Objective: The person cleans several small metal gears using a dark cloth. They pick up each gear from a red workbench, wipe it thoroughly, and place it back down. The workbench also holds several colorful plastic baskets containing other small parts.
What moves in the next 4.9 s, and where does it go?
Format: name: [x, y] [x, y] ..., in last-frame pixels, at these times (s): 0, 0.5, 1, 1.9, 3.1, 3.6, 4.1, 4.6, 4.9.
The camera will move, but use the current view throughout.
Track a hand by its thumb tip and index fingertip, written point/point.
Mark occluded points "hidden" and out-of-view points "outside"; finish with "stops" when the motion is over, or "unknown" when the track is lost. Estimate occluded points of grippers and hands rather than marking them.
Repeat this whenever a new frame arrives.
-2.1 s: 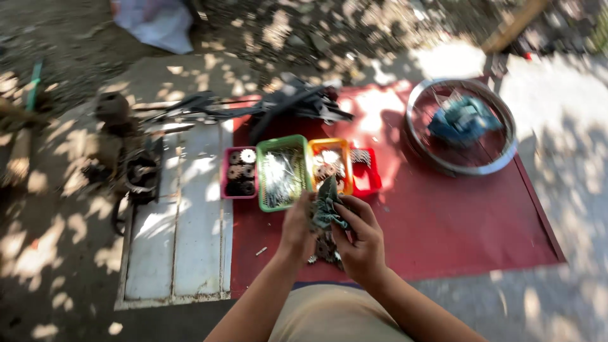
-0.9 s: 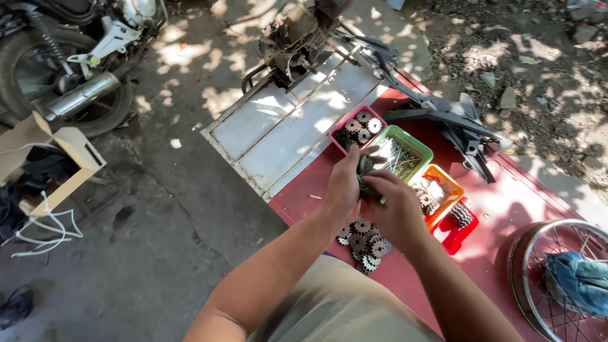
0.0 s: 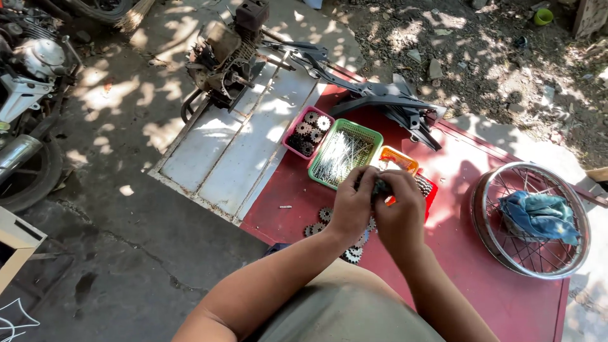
dark green cloth: [381, 187] [362, 186] [357, 189] [385, 204] [412, 203] [458, 246] [437, 266] [444, 253] [444, 238]
small metal gear: [347, 176] [360, 177] [361, 173] [385, 191] hidden [445, 238] [429, 263] hidden hidden
left hand: [373, 169]/[382, 173] [351, 162]/[371, 164] [346, 161]/[368, 156] [376, 179]/[400, 183] [399, 173]/[422, 177] [462, 218]/[475, 238] [439, 245]/[454, 267] [450, 228]/[466, 246] [447, 211]/[463, 231]
right hand: [379, 192]/[379, 177] [359, 203]/[355, 191] [359, 203]/[346, 192] [375, 213]/[379, 194] [404, 209]/[409, 190] [456, 246]/[467, 233] [433, 268]/[445, 253] [427, 253]/[439, 236] [433, 241]/[442, 222]

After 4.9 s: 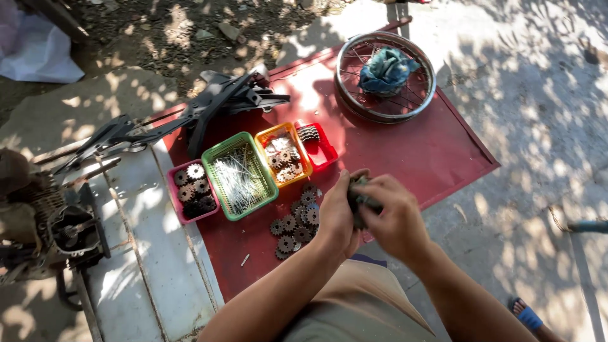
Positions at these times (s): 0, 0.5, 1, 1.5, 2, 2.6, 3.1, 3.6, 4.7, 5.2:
dark green cloth: [361, 198] [347, 201] [358, 202] [349, 187] [363, 199] [369, 184] [351, 206] [358, 188] [343, 207] [288, 230]
small metal gear: hidden hidden hidden [338, 190] [341, 194] [351, 198] [343, 193] [335, 188] [324, 191] [269, 206]
left hand: [344, 172]/[366, 173] [326, 172]/[352, 170] [334, 170]/[363, 170] [323, 170]/[349, 167] [317, 199]/[355, 164] [346, 229]/[335, 152] [362, 220]/[333, 153] [327, 202]/[317, 142] [291, 188]/[324, 158] [249, 203]/[258, 185]
right hand: [358, 207]/[348, 189] [342, 213]/[330, 198] [352, 216]/[343, 198] [345, 187]/[340, 174] [349, 194]/[344, 186] [354, 180]/[348, 169] [352, 208]/[335, 195] [354, 196]/[353, 160] [334, 214]/[330, 198] [306, 250]/[276, 228]

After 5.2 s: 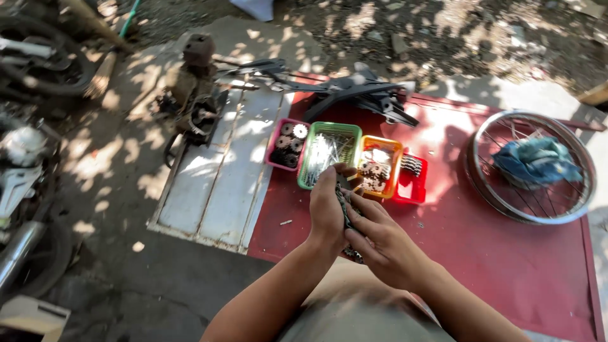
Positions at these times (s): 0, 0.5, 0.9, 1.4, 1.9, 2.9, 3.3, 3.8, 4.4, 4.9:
dark green cloth: [346, 211] [332, 194] [300, 206] [297, 191] [322, 178] [403, 175] [412, 174] [387, 188] [392, 181] [390, 208]
small metal gear: [342, 186] [309, 190] [279, 192] hidden hidden hidden [387, 162] [391, 166] [390, 176] [388, 186]
left hand: [330, 172]/[345, 165] [297, 172]/[320, 166] [256, 188]/[280, 172] [260, 173]/[281, 160] [297, 158]/[322, 147] [387, 153]/[410, 151] [368, 132]/[398, 135] [384, 140]/[415, 152] [380, 156]/[407, 160] [378, 181]/[408, 169]
right hand: [349, 236]/[337, 204] [330, 194]/[320, 184] [290, 209]/[278, 205] [293, 197]/[281, 192] [322, 188]/[311, 182] [405, 175]/[405, 158] [421, 172]/[423, 161] [377, 191]/[379, 174] [392, 176]/[393, 164] [396, 223]/[395, 206]

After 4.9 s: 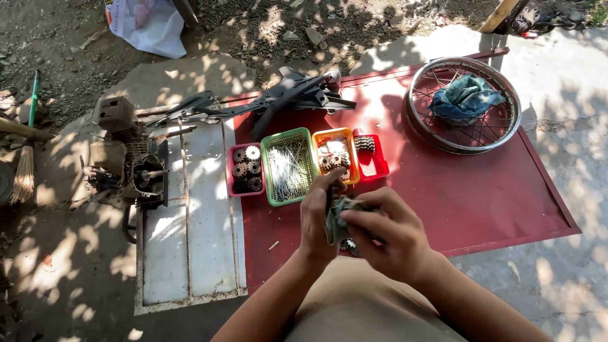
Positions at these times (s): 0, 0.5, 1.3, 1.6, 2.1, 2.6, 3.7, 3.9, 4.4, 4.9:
dark green cloth: [342, 217] [353, 234] [350, 208] [368, 206] [356, 225] [351, 192] [351, 216] [346, 209] [360, 219] [362, 203]
small metal gear: [334, 195] hidden hidden [348, 195] hidden hidden hidden hidden [330, 210] [315, 209]
left hand: [323, 194]/[347, 171] [333, 202]/[365, 198] [335, 185]/[360, 189] [331, 175]/[366, 189] [338, 179]/[349, 170] [311, 167]/[340, 166] [331, 182]/[338, 185] [338, 185]/[342, 190] [327, 181]/[331, 190] [313, 183]/[314, 193]
right hand: [353, 228]/[345, 214] [352, 216]/[337, 202] [347, 200]/[333, 189] [363, 182]/[359, 174] [349, 201]/[342, 193] [342, 199]/[328, 191] [345, 205]/[343, 205] [345, 210]/[347, 212] [358, 213]/[350, 208] [358, 195]/[361, 197]

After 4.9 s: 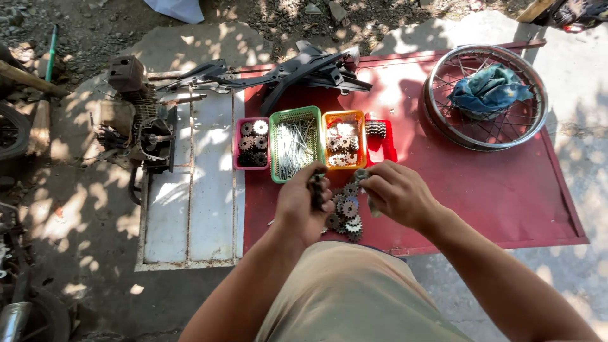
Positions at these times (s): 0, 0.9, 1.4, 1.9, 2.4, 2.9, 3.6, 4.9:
dark green cloth: [367, 190] [343, 197] [337, 199] [333, 208] [326, 193] [387, 178] [373, 144] hidden
small metal gear: [317, 191] [333, 189] [322, 181] [324, 182] [327, 179] [347, 183] [352, 199] hidden
left hand: [319, 164]/[318, 175] [325, 161]/[330, 176] [306, 157]/[325, 168] [317, 154]/[334, 166] [316, 150]/[345, 147] [336, 159]/[342, 152] [340, 166]/[368, 178] [379, 122]/[383, 121]
right hand: [364, 181]/[366, 184] [344, 210]/[346, 206] [343, 201]/[336, 196] [335, 207]/[331, 204] [338, 202]/[324, 194] [408, 162]/[403, 146] [376, 146]/[372, 133] [382, 123]/[385, 123]

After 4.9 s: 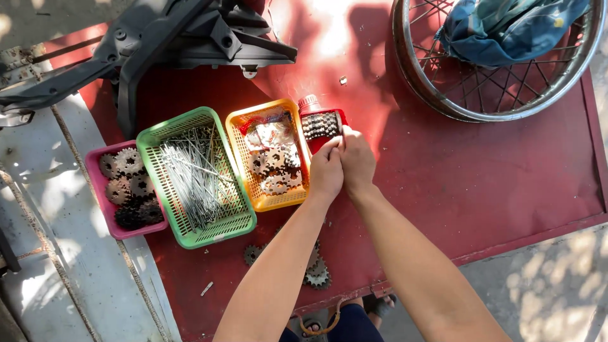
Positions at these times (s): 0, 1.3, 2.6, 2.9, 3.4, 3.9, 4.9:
dark green cloth: hidden [350, 238] [317, 262] [293, 296] outside outside outside
small metal gear: hidden hidden [298, 258] [281, 273] [267, 310] outside outside
left hand: [337, 151]/[343, 139] [284, 193]/[302, 189] [288, 258]/[289, 257] [268, 256]/[284, 259] [251, 296]/[267, 297] outside outside
right hand: [342, 139]/[346, 133] [351, 228]/[350, 221] [307, 253]/[311, 248] [282, 295]/[283, 287] outside outside outside

